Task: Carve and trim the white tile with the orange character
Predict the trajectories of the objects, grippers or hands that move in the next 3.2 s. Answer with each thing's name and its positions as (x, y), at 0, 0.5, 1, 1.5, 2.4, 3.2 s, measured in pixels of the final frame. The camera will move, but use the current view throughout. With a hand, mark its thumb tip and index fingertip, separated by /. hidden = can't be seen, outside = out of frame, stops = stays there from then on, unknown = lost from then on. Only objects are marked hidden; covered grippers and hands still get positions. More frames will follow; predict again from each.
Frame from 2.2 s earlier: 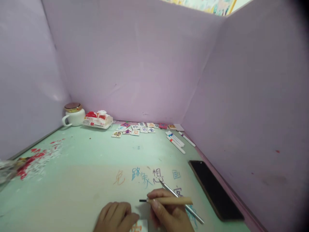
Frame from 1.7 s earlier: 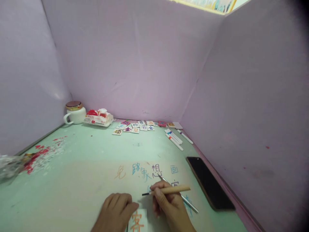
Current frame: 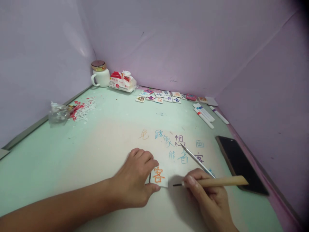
wooden-handled carving tool: (211, 182) (197, 139) (191, 139) stops
silver metal craft knife: (200, 163) (200, 163) (200, 161) (198, 164) (188, 189) (190, 189)
left hand: (156, 187)/(159, 169) (154, 183)/(159, 170) (155, 181)/(160, 169) (155, 181)/(161, 167) (156, 185)/(164, 169) (158, 182)/(167, 169)
right hand: (187, 176)/(186, 186) (195, 141)/(183, 133) (194, 157)/(194, 154) (197, 164)/(189, 158) (181, 187)/(176, 183) (180, 182)/(176, 182)

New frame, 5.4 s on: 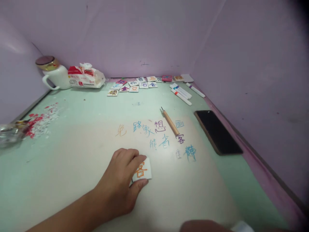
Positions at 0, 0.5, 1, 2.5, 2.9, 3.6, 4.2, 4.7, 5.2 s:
silver metal craft knife: hidden hidden hidden (177, 170) (176, 168) (177, 169) (182, 177) (181, 169) (179, 176)
left hand: (141, 176)/(147, 161) (143, 176)/(147, 160) (143, 180)/(147, 162) (143, 181)/(152, 165) (143, 182)/(152, 166) (143, 181)/(153, 166) (143, 181)/(152, 165) (142, 180)/(148, 161) (142, 180)/(148, 162)

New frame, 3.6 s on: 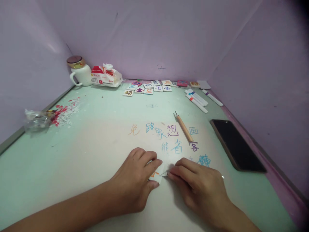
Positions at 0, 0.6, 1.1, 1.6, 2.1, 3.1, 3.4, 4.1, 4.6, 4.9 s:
silver metal craft knife: (190, 175) (195, 184) (194, 176) (192, 182) (194, 184) (192, 173) (192, 177) (189, 175) (188, 167) (188, 173)
left hand: (154, 181)/(164, 168) (153, 181)/(164, 166) (153, 180)/(160, 162) (152, 180)/(160, 163) (152, 178)/(160, 161) (152, 178)/(158, 160) (152, 179)/(159, 161) (152, 179)/(160, 162) (151, 178)/(158, 162) (152, 178)/(153, 165)
right hand: (174, 171)/(172, 176) (176, 173)/(174, 181) (177, 165)/(176, 169) (176, 172)/(173, 176) (177, 173)/(173, 176) (177, 166)/(176, 170) (174, 168)/(174, 174) (171, 165)/(172, 172) (172, 156)/(173, 163) (174, 163)/(172, 168)

